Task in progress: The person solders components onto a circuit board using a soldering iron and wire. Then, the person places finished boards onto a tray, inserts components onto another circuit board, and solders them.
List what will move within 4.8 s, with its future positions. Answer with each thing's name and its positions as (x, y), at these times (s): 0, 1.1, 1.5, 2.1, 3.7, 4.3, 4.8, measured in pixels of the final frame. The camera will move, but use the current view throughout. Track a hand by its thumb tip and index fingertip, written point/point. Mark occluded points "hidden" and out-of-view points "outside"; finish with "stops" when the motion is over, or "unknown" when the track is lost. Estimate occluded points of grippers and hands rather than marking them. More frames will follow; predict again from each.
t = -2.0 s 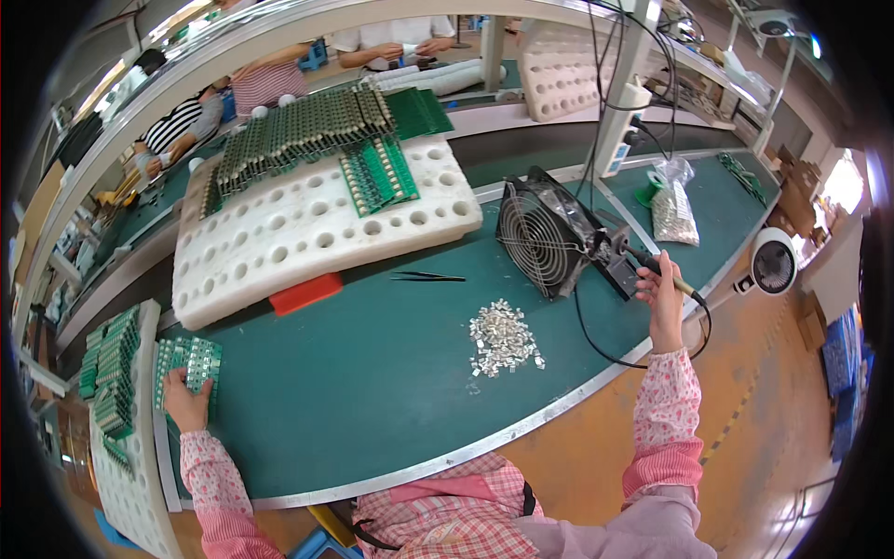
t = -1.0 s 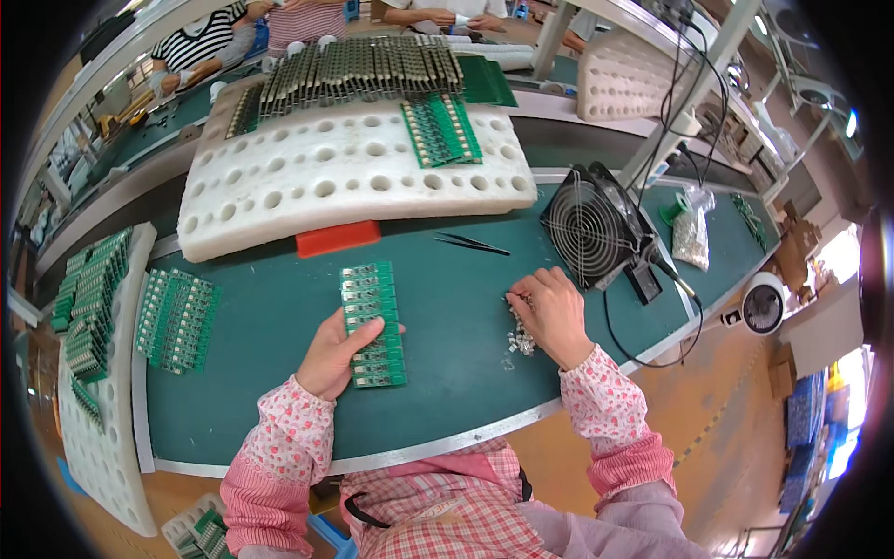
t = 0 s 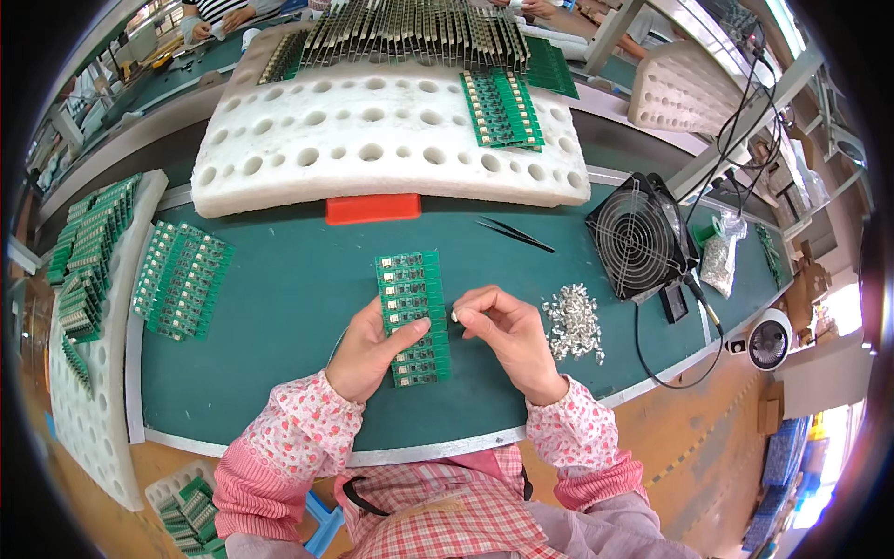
green circuit board panel: (413, 319) (514, 238) (491, 245) (488, 249) (489, 250) (492, 256) (508, 238)
left hand: (426, 322)/(425, 295) (276, 432)/(259, 433) outside (195, 536)/(209, 553) (196, 535)/(201, 536) (200, 538)/(208, 541) (198, 539)/(206, 551)
right hand: (464, 319)/(459, 315) (530, 244)/(523, 232) (518, 249)/(508, 238) (508, 253)/(504, 240) (516, 251)/(510, 237) (511, 258)/(508, 247) (531, 238)/(526, 226)

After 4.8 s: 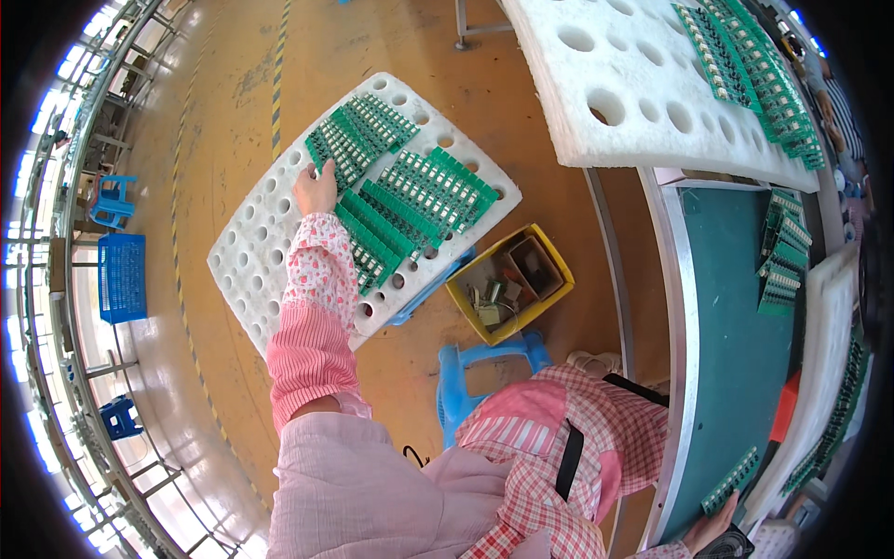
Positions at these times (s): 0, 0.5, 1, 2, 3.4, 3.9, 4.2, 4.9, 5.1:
green circuit board panel: (731, 481) (731, 479) (734, 480) (741, 474) (740, 476) (733, 470) (715, 479) (752, 437) (723, 467)
thin solder wire: hidden hidden hidden hidden (776, 439) (768, 438) (750, 463) (755, 456) (756, 453)
small silver connector: hidden hidden hidden hidden (737, 485) (728, 478) (729, 490) (718, 483) (719, 506)
left hand: (333, 159)/(310, 166) (346, 172)/(311, 167) (334, 170)/(319, 165) (363, 180)/(322, 171) (740, 484)/(741, 472) (727, 482)/(735, 472) (710, 489)/(719, 480) (765, 431)/(761, 435) (739, 462)/(739, 457)
right hand: (733, 500)/(735, 490) (733, 499)/(736, 488) (734, 498)/(736, 488) (742, 485)/(744, 481) (735, 494)/(735, 484) (727, 487)/(728, 479) (732, 496)/(732, 489) (714, 492)/(718, 482) (718, 513)/(719, 504)

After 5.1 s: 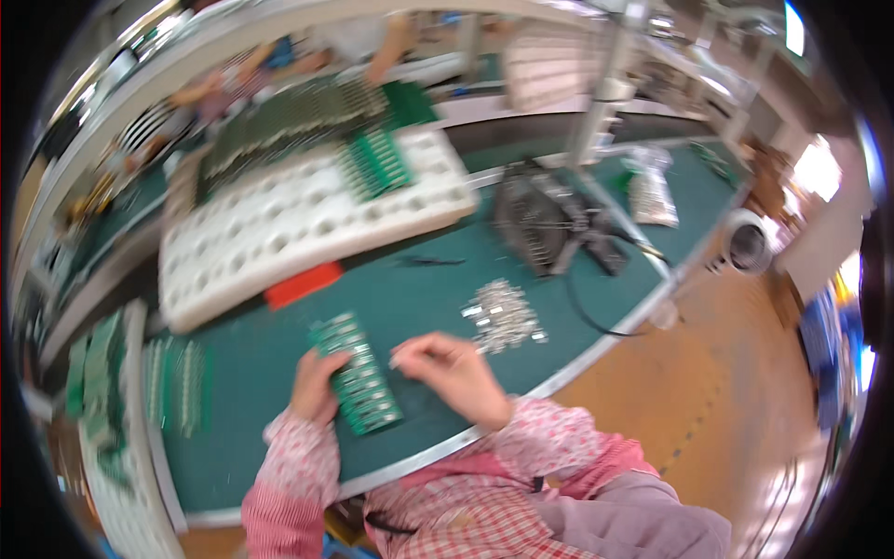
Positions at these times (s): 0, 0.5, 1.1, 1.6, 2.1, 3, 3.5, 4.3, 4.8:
green circuit board panel: (355, 372) (362, 388) (367, 390) (368, 385) (345, 383) (348, 394) (348, 386) (330, 386) (331, 385)
soldering iron: (629, 240) (629, 240) (629, 240) (629, 240) (629, 240) (626, 236) (542, 365) (438, 364) (502, 407)
thin solder wire: (330, 323) (319, 327) (318, 335) (314, 330) (285, 338) (291, 379) (320, 434) (378, 417) (380, 418)
small silver connector: (394, 362) (381, 347) (380, 344) (377, 342) (376, 361) (378, 378) (396, 391) hidden hidden
left hand: (340, 354)/(347, 339) (370, 361)/(373, 350) (379, 366)/(373, 353) (377, 366)/(367, 352) (370, 372)/(350, 362) (367, 388)/(356, 385) (378, 397)/(372, 397) (369, 391)/(365, 400) unknown
right hand: (402, 360)/(397, 355) (385, 340)/(384, 339) (387, 342)/(390, 341) (387, 347)/(386, 342) (432, 351)/(430, 341) (636, 224)/(619, 224) (538, 364)/(535, 339) (431, 377)/(431, 362) (526, 418)/(538, 401)

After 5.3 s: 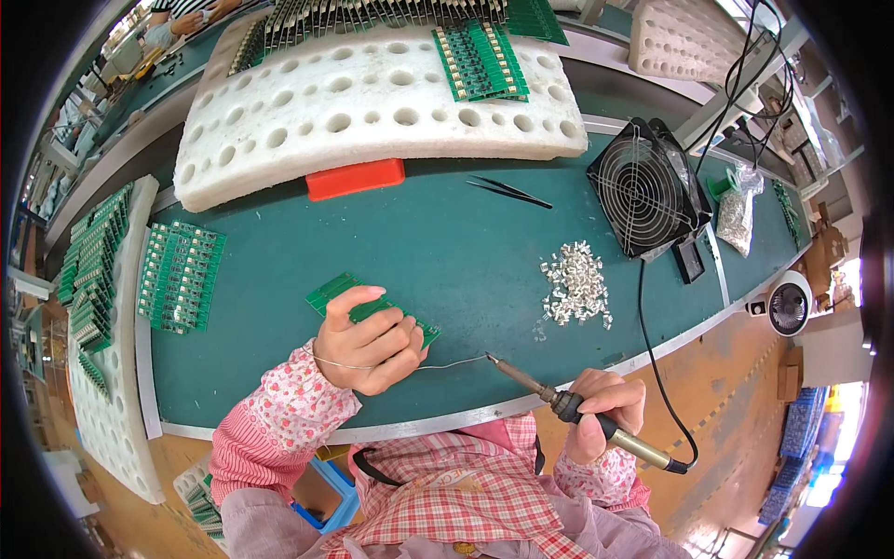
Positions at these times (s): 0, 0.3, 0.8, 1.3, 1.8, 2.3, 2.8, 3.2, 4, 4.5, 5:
green circuit board panel: (372, 312) (373, 314) (379, 318) (380, 318) (380, 318) (385, 315) (409, 314) (414, 317) (424, 340) stops
soldering iron: (580, 412) (576, 409) (553, 376) (535, 371) (579, 349) (576, 365) (593, 316) (560, 283) (495, 319) (507, 303) (515, 297)
thin solder wire: (420, 368) (419, 369) (433, 382) (434, 383) (435, 383) (394, 258) (403, 242) (329, 296) (341, 304) (338, 303) (348, 304)
left hand: (416, 335)/(410, 339) (418, 336)/(412, 342) (426, 348)/(417, 359) unknown
right hand: (577, 419)/(595, 402) (576, 412)/(590, 396) (535, 377)/(542, 363) (523, 373)/(528, 359) (567, 352)/(573, 335) (541, 359)/(547, 328) (556, 313)/(569, 291) (553, 282)/(551, 272) (475, 322)/(484, 300) (467, 308)/(486, 274) (473, 307)/(491, 262)

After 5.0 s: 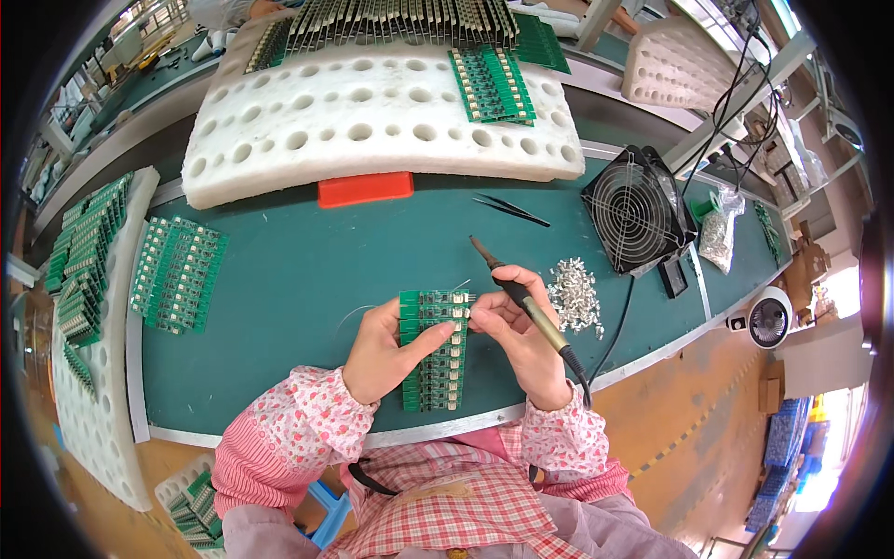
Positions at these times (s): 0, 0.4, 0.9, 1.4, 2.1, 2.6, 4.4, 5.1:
green circuit board panel: (433, 349) (431, 351) (419, 352) (422, 343) (418, 333) (414, 333) (423, 333) (416, 329)
soldering iron: (527, 303) (528, 304) (518, 318) (536, 324) (535, 312) (530, 311) (521, 315) (495, 338)
left hand: (448, 329)/(451, 308) (448, 332)/(451, 312) (447, 335)/(435, 325) (439, 327)/(436, 304) (428, 308)/(431, 304) (424, 309)/(427, 303) (446, 332)/(445, 315) (441, 334)/(427, 300)
right hand: (479, 315)/(496, 274) (478, 316)/(497, 275) (464, 324)/(495, 288) (500, 325)/(522, 301) (524, 319)/(522, 304) (519, 314)/(521, 303) (475, 314)/(503, 289) (446, 354)/(476, 320)

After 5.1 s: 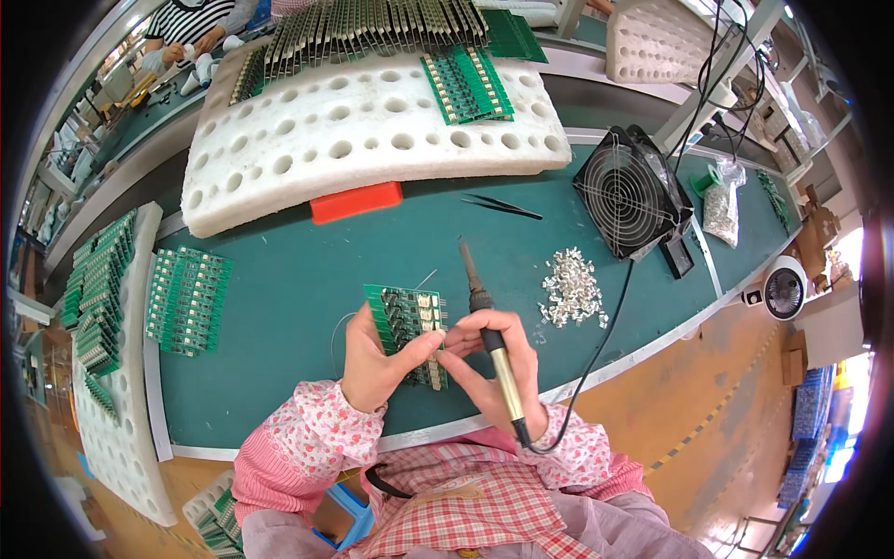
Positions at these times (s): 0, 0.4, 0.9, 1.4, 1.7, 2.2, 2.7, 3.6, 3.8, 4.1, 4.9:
green circuit board panel: (412, 333) (412, 330) (420, 374) (418, 373) (419, 366) (420, 363) (427, 369) (431, 375) (430, 374) (428, 372) (388, 336)
soldering iron: (490, 335) (494, 340) (577, 353) (609, 411) (607, 415) (606, 422) (603, 382) (584, 386) (593, 384) (604, 385) (701, 296)
thin solder wire: (341, 321) (329, 323) (325, 374) (408, 415) (421, 398) (424, 394) (430, 405) (421, 409) (420, 409) (424, 407) (330, 339)
left hand: (436, 336)/(421, 304) (440, 338)/(416, 302) (433, 373)/(403, 361) (423, 373)/(422, 383) (426, 367)/(428, 368) (425, 363)/(429, 365) (437, 371)/(438, 377) (447, 381)/(434, 394) (445, 380)/(434, 392) (437, 377)/(434, 383) (412, 330)/(395, 332)
right hand: (443, 355)/(469, 319) (443, 354)/(471, 325) (550, 362)/(558, 324) (635, 418)/(631, 399) (638, 426)/(627, 410) (633, 436)/(622, 419) (611, 385)/(607, 375) (569, 393)/(576, 379) (588, 385)/(594, 371) (600, 387)/(606, 373) (698, 272)/(701, 265)

